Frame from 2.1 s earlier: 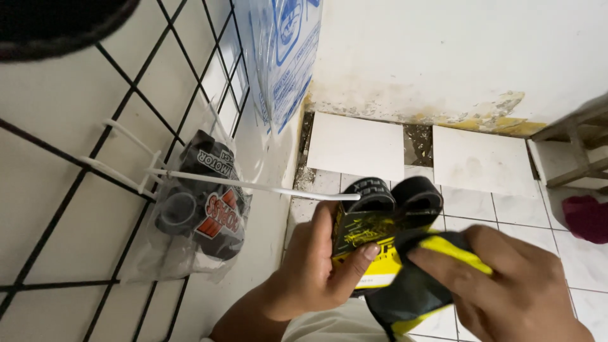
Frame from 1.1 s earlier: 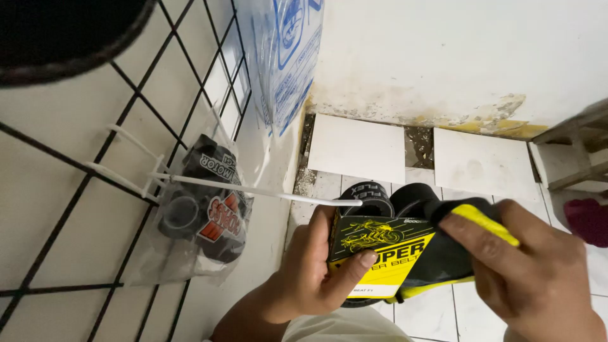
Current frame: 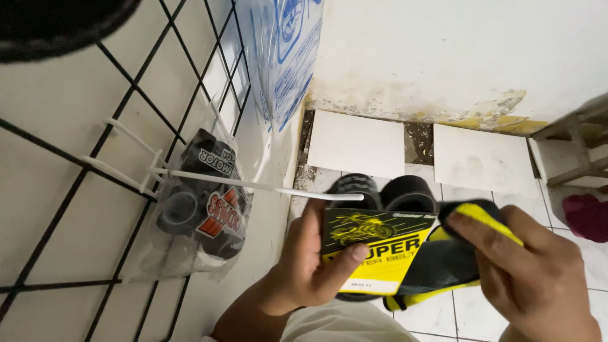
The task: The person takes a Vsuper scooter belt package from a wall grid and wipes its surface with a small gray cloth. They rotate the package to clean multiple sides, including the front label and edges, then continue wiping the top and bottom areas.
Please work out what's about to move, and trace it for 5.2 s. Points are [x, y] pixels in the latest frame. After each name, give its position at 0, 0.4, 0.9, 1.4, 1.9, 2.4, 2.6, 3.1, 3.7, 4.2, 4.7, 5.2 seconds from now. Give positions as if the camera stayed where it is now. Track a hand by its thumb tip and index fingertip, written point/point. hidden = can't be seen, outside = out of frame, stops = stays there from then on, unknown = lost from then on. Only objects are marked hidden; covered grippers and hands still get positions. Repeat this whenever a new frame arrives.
scooter belt in yellow and black sleeve: [378, 242] [378, 244] [378, 247] [376, 250] [395, 228] [386, 230] [384, 234] [377, 242] [381, 231] [368, 234] [359, 234] [364, 245]
gray and yellow cloth: [448, 251] [444, 263] [462, 257] [440, 258] [426, 230] [391, 261] [392, 255] [397, 242] [383, 250] [391, 226] [413, 212] [411, 218]
left hand: [362, 249]/[357, 211] [363, 252]/[356, 221] [359, 255]/[357, 212] [361, 258]/[358, 218] [400, 313]/[383, 190] [350, 242]/[387, 215] [351, 249]/[387, 213] [357, 272]/[379, 211] [353, 251]/[374, 220] [346, 250]/[368, 206] [308, 237]/[352, 208] [324, 259]/[359, 236]
right hand: [482, 250]/[458, 218] [471, 279]/[454, 263] [493, 261]/[474, 240] [438, 287]/[434, 216] [373, 271]/[409, 219] [391, 278]/[378, 253] [402, 272]/[378, 244] [398, 266]/[389, 230] [378, 269]/[359, 248] [391, 258]/[383, 217] [421, 251]/[404, 204] [410, 243]/[389, 209]

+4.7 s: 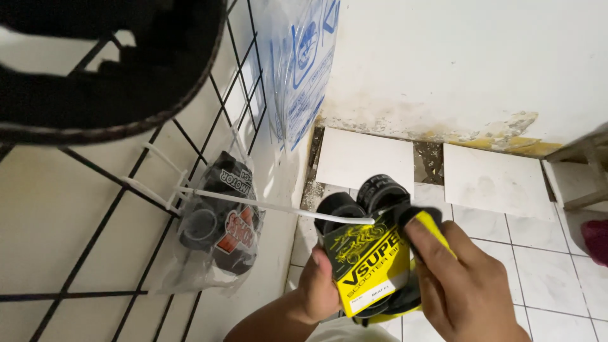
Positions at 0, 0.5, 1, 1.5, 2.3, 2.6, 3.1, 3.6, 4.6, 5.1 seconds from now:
scooter belt in yellow and black sleeve: [368, 252] [372, 263] [364, 263] [374, 269] [373, 272] [374, 272] [373, 268] [377, 252] [387, 253] [384, 256]
gray and yellow cloth: [420, 233] [418, 239] [423, 231] [430, 241] [420, 252] [425, 242] [437, 238] [407, 281] [404, 293] [403, 286]
left hand: [318, 253]/[361, 227] [333, 276]/[367, 254] [326, 275]/[363, 249] [332, 281]/[374, 253] [324, 274]/[363, 262] [328, 277]/[364, 271] [325, 259]/[373, 261] [332, 268]/[362, 248] [360, 286]/[396, 217] [356, 286]/[399, 220]
right hand: [427, 271]/[411, 225] [417, 263]/[397, 229] [416, 252]/[412, 219] [425, 267]/[417, 236] [422, 279]/[397, 249] [422, 272]/[408, 237] [427, 275]/[427, 242] [392, 298]/[404, 281] [418, 304]/[395, 288] [430, 297]/[398, 266]

